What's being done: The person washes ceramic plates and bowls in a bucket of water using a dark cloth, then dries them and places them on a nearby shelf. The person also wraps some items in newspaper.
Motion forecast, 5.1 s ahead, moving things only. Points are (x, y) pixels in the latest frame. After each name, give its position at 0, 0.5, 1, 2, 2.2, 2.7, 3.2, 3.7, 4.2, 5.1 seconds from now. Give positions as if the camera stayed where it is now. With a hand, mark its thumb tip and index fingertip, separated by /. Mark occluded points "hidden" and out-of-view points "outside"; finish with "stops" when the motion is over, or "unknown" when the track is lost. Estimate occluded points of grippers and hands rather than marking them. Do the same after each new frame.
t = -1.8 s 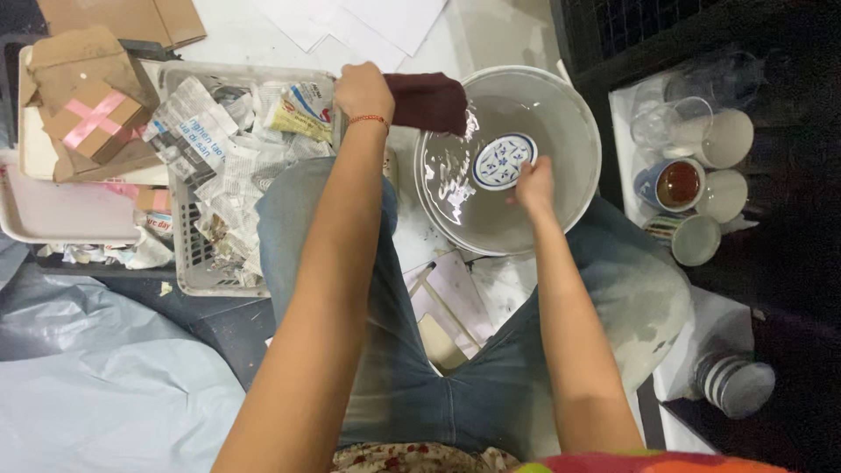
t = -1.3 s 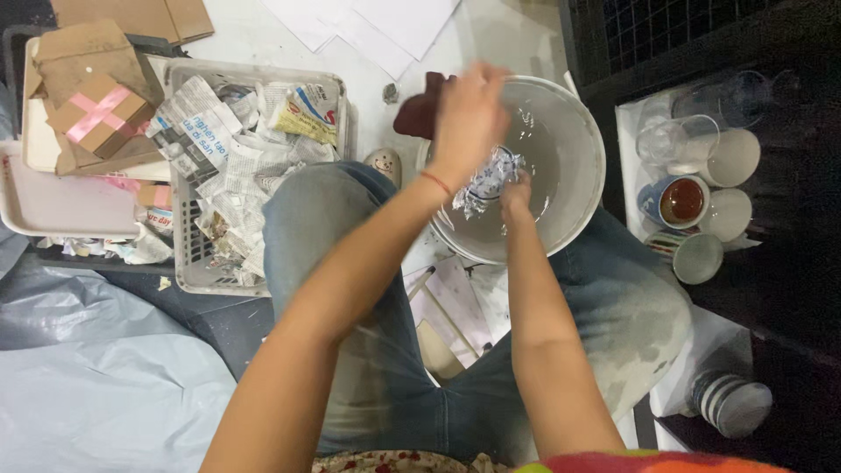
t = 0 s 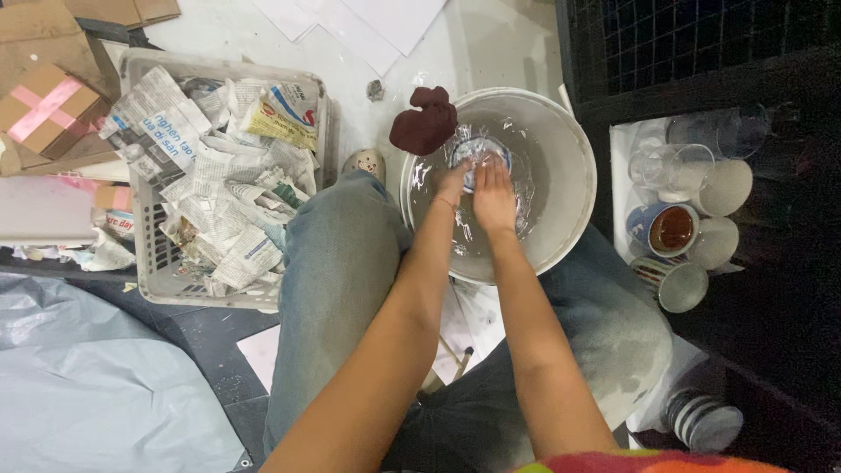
blue floral ceramic plate: (480, 164) (487, 164) (482, 175) (484, 174) (484, 171) (458, 201) (473, 222) (487, 211) (513, 170) (525, 236)
dark maroon cloth: (423, 124) (423, 124) (423, 124) (423, 124) (423, 124) (423, 124) (430, 149) (579, 168) (495, 179) (591, 199)
left hand: (472, 154)/(464, 167) (479, 149)/(482, 159) (472, 159)/(461, 172) (482, 162)/(464, 170) (483, 176)/(474, 165) (488, 213)/(485, 208) (462, 239)/(461, 231) (466, 194)/(485, 194) (444, 166)/(482, 158) (531, 209)/(521, 197)
right hand: (479, 191)/(484, 162) (495, 161)/(506, 159) (502, 163)/(501, 177) (487, 204)/(492, 163) (506, 204)/(515, 171) (506, 195)/(505, 174) (431, 166)/(442, 160) (614, 236)/(621, 183) (474, 246)/(493, 206) (561, 241)/(572, 207)

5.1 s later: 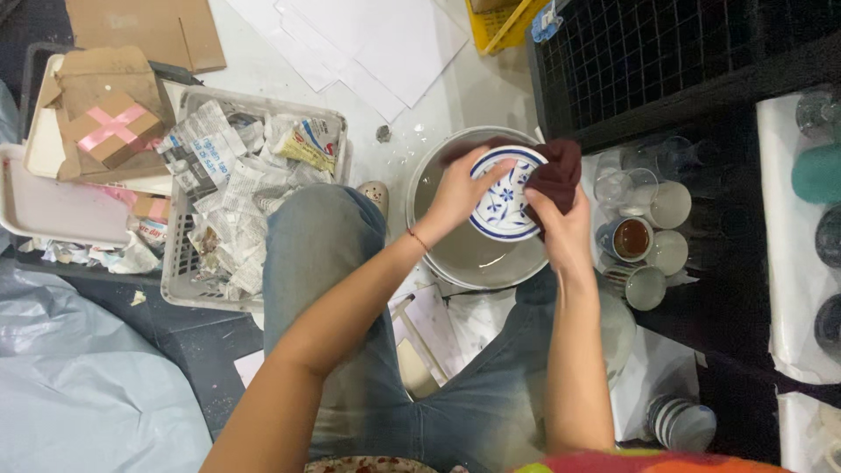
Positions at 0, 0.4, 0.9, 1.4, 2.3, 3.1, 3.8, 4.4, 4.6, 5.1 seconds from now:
blue floral ceramic plate: (509, 193) (508, 203) (543, 162) (526, 201) (482, 192) (473, 205) (527, 190) (483, 165) (480, 161) (430, 112)
dark maroon cloth: (557, 175) (547, 186) (575, 174) (560, 202) (476, 226) (514, 221) (493, 204) (528, 195) (532, 200) (478, 192)
left hand: (512, 169)/(504, 168) (520, 172)/(509, 170) (491, 157)/(488, 166) (504, 170)/(491, 169) (502, 173)/(513, 179) (510, 180)/(517, 186) (491, 181)/(501, 169) (467, 147)/(477, 143) (465, 132)/(468, 126) (404, 98)/(418, 89)
right hand: (536, 189)/(542, 169) (529, 184)/(534, 167) (560, 164)/(569, 156) (544, 201)/(552, 181) (458, 224)/(484, 205) (549, 197)/(525, 172) (502, 200)/(521, 176) (519, 194)/(530, 180) (544, 187)/(542, 178) (479, 182)/(485, 157)

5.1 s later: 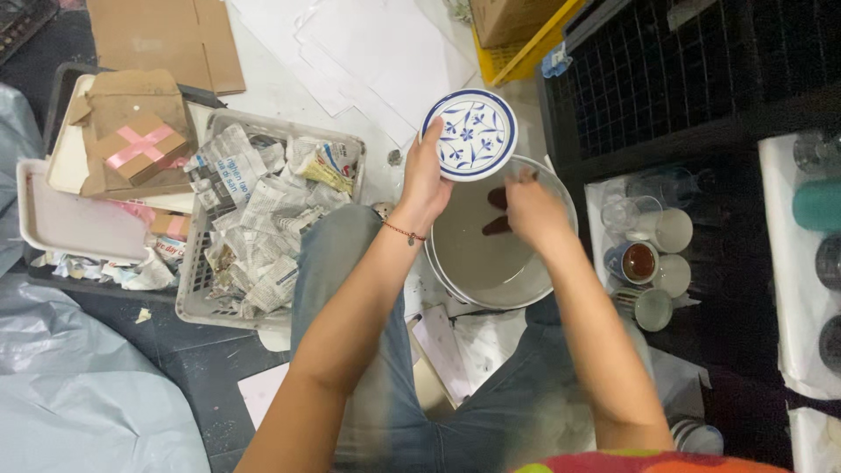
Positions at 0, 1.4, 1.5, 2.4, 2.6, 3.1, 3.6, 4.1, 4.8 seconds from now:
blue floral ceramic plate: (469, 134) (603, 340) (630, 381) (643, 373) (661, 377) stops
dark maroon cloth: (501, 210) (455, 182) stops
newspaper sheet with blue headline: hidden hidden hidden hidden hidden hidden hidden (239, 292) (239, 238)
left hand: (437, 120)/(449, 112) (586, 297)/(573, 290) (611, 339)/(599, 332) (637, 367)/(628, 354) (635, 368)/(636, 358) (705, 394)/(714, 408) (662, 375)/(696, 360) (411, 245)/(434, 239) (214, 232)/(209, 215)
right hand: (505, 201)/(510, 177) (619, 367)/(606, 356) (642, 407)/(628, 394) (621, 384)/(621, 388) (625, 377)/(624, 381) (691, 421)/(690, 408) (660, 355)/(620, 342) (470, 258)/(462, 248) (258, 288)/(270, 246)

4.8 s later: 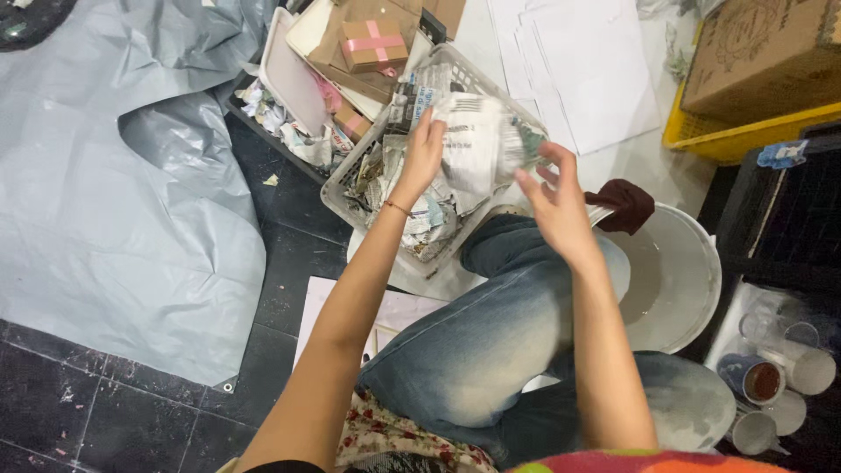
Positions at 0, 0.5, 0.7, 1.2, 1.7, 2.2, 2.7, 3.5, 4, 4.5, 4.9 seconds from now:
newspaper sheet with blue headline: (470, 142) (605, 161) (749, 137) (756, 150) (746, 152) (706, 138) (640, 178) (526, 154) (514, 162) (736, 251) outside
newspaper scrap with green print: (524, 142) (576, 163) (591, 169) (581, 128) (598, 125) (461, 142) (434, 167) (444, 194) stops
left hand: (440, 129)/(437, 116) (510, 136)/(498, 108) (572, 168)/(586, 140) (560, 163)/(561, 154) (593, 147)/(596, 136) (449, 180)/(465, 154) (447, 174)/(445, 155) (417, 206)/(415, 176) (430, 145)/(456, 130) (634, 208)/(638, 172) (752, 359)/(782, 293)
right hand: (520, 174)/(539, 150) (628, 169)/(629, 173) (737, 176)/(723, 176) (733, 206)/(729, 202) (736, 208)/(730, 201) (693, 194)/(702, 185) (624, 211)/(655, 190) (562, 175)/(592, 140) (546, 190)/(576, 149) (734, 276)/(775, 249) (769, 460)/outside

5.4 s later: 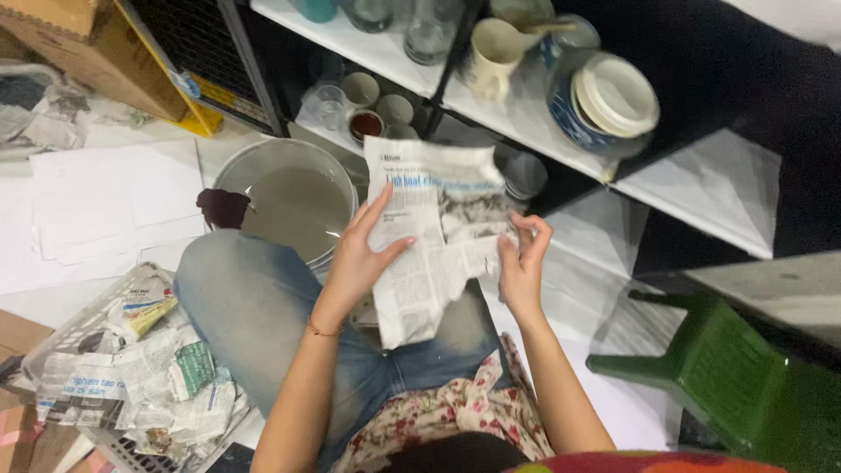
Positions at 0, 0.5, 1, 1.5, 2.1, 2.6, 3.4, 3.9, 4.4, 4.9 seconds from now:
newspaper sheet with blue headline: (434, 234) (498, 237) (464, 245) (412, 243) (447, 229) (480, 239) (490, 245) (447, 244) (473, 238) (489, 233)
small white dish with blue rim: (524, 176) (524, 176) (524, 176) (524, 176) (529, 167) (528, 173) (520, 248) (490, 252) (483, 269) (509, 266)
left hand: (412, 245)/(393, 187) (480, 247)/(489, 193) (438, 259)/(446, 218) (412, 247)/(389, 211) (470, 240)/(460, 188) (498, 249)/(499, 204) (490, 254)/(515, 205) (432, 259)/(419, 222) (460, 269)/(472, 253) (469, 280)/(490, 259)
right hand: (502, 240)/(518, 219) (529, 278)/(545, 244) (504, 295)/(507, 265) (478, 217)/(479, 218) (500, 191)/(506, 202) (527, 203)/(525, 187) (526, 288)/(526, 275) (492, 285)/(494, 272) (488, 286)/(487, 274) (513, 266)/(508, 258)

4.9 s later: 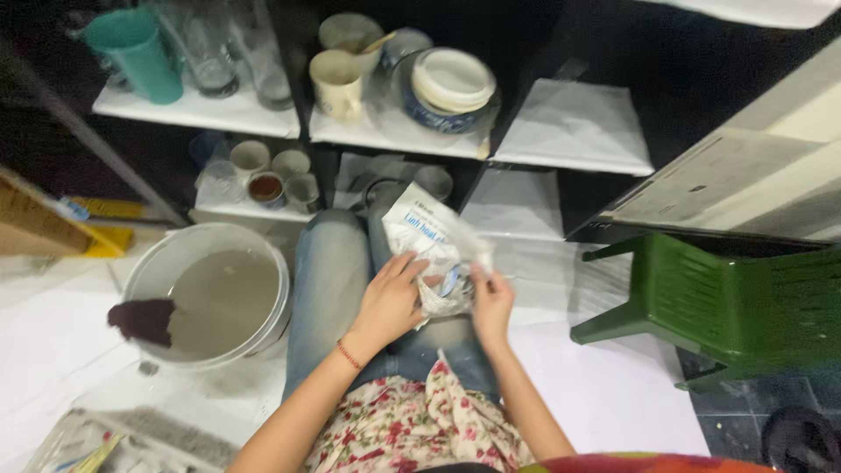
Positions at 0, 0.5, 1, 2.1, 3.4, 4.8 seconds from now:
newspaper sheet with blue headline: (434, 250) (413, 257) (431, 267) (420, 271) (563, 174) (558, 99)
left hand: (423, 306)/(438, 278) (388, 227)/(377, 207) (420, 259)/(421, 238) (424, 295)/(417, 274) (551, 171)/(536, 146) (540, 155)/(534, 118)
right hand: (472, 273)/(466, 266) (415, 314)/(421, 266) (435, 289)/(430, 268) (433, 296)/(441, 283) (584, 187)/(569, 179) (560, 128)/(575, 105)

